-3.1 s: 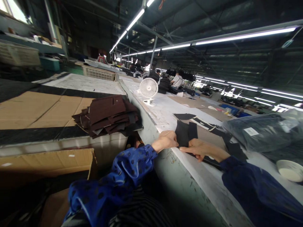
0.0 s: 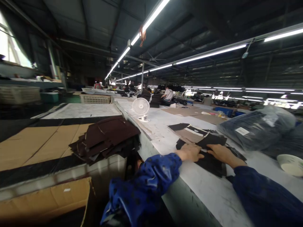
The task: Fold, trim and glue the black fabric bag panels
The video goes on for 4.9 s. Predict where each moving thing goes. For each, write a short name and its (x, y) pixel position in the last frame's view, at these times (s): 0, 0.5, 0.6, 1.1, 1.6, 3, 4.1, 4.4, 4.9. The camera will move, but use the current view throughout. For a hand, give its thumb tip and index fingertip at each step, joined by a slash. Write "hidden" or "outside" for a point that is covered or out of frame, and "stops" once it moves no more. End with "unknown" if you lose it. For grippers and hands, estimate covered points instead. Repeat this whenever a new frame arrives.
black bag panel with tan pocket: (206, 156) (201, 168) (200, 172) (171, 178) (194, 202) (196, 206) (213, 201) (214, 201) (207, 205)

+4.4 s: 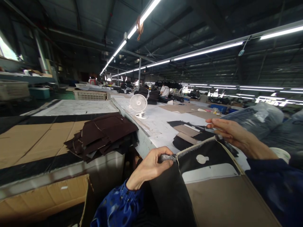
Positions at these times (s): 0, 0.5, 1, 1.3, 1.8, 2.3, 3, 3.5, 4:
black bag panel with tan pocket: (211, 192) (204, 196) (203, 195) (202, 197) (195, 196) (196, 196) (204, 198) (197, 203) (205, 206)
black fabric strip: hidden hidden hidden hidden hidden hidden hidden outside (284, 218)
left hand: (173, 162)/(173, 162) (171, 161)/(174, 162) (170, 162)/(173, 163) (169, 162)/(172, 164) (165, 164)/(168, 165) (167, 168)/(172, 168) (177, 162)/(173, 164) (167, 155)/(165, 155) (159, 143)/(167, 155)
right hand: (210, 121)/(208, 122) (179, 159)/(173, 150) (178, 158)/(174, 154) (179, 159)/(173, 155) (175, 159)/(171, 156) (173, 162)/(171, 157) (174, 149)/(171, 148) (228, 149)/(230, 154) (238, 178)/(242, 180)

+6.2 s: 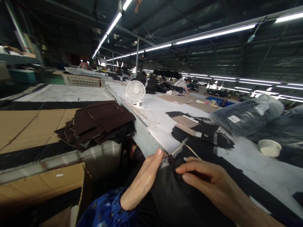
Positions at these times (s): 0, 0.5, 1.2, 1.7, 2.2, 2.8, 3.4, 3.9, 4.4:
black bag panel with tan pocket: (199, 199) (199, 200) (200, 201) (204, 202) (213, 204) (212, 203) (213, 203) (233, 205) (220, 212)
black fabric strip: (187, 195) (183, 196) (187, 198) (191, 198) (198, 200) (196, 200) (190, 195) (233, 196) (195, 201)
right hand: (181, 173)/(174, 174) (177, 174)/(171, 175) (185, 185)/(176, 182) (182, 165)/(185, 168) (181, 165)/(184, 172) (180, 165)/(184, 170) (179, 163)/(181, 164) (217, 150)/(205, 145) (191, 185)/(176, 161)

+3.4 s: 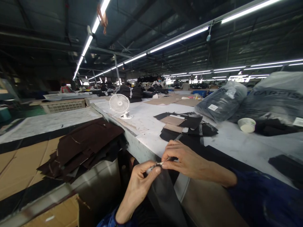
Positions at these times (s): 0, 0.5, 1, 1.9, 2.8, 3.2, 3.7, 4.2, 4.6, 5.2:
black bag panel with tan pocket: (194, 195) (210, 192) (200, 202) (190, 189) (193, 196) (183, 198) (167, 205) (164, 203) (166, 205) (167, 205)
black fabric strip: (170, 195) (191, 183) (170, 199) (154, 192) (149, 203) hidden hidden hidden hidden hidden
black fabric strip: hidden hidden (264, 166) (244, 164) (234, 157) (255, 139) (177, 190) (173, 188) (176, 189) (178, 189)
left hand: (157, 165)/(155, 173) (143, 149)/(142, 145) (167, 136)/(168, 134) (185, 146)/(182, 145) (182, 156)/(177, 158) (173, 154)/(168, 158) (159, 155)/(161, 168) (148, 149)/(158, 161) (151, 151)/(162, 165) (157, 157)/(163, 167)
right hand: (161, 166)/(164, 166) (186, 145)/(178, 142) (171, 185)/(157, 165) (222, 144)/(225, 141) (212, 126)/(212, 124) (230, 120)/(227, 115) (171, 164)/(165, 171) stops

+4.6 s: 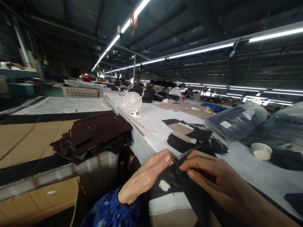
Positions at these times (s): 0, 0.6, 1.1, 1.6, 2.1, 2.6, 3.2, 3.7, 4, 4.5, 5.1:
black bag panel with tan pocket: (180, 207) (181, 207) (184, 209) (192, 217) (194, 217) (206, 186) (172, 139) (168, 140) (168, 139) (170, 139) (172, 139)
black fabric strip: hidden hidden hidden hidden hidden (166, 191) (158, 135) (154, 136) (155, 136) (156, 136) (158, 137)
black fabric strip: (196, 194) (198, 195) (197, 197) (210, 210) (222, 215) (243, 182) (190, 142) (185, 139) (186, 140) (189, 138) (193, 141)
left hand: (172, 152)/(177, 169) (177, 159)/(178, 170) (179, 163)/(175, 170) (188, 175)/(184, 183) (194, 181)/(180, 183) (186, 141)/(184, 139) (152, 148)/(156, 156) (187, 162)/(190, 163) (184, 160)/(185, 164) (188, 155)/(188, 150) (190, 158)/(188, 161)
right hand: (188, 169)/(180, 174) (188, 169)/(179, 174) (191, 172)/(185, 175) (191, 168)/(187, 167) (200, 177)/(191, 167) (247, 128)/(229, 125) (205, 152)/(200, 153) (194, 158)/(188, 160) (197, 160)/(194, 160) (198, 162)/(196, 165) (203, 160)/(200, 159)

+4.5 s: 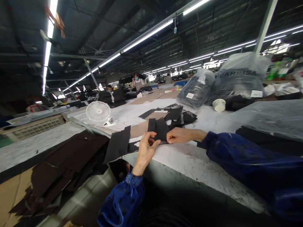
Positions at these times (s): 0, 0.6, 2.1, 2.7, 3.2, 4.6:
left hand: (160, 141)/(159, 136) (165, 142)/(165, 145) (165, 144)/(166, 145) (159, 136)/(160, 135) (163, 148)/(164, 146) (161, 145)/(162, 147)
right hand: (171, 142)/(170, 145) (172, 138)/(172, 138) (176, 143)/(174, 137) (172, 143)/(170, 141) (172, 145)/(171, 142) (171, 141)/(172, 137)

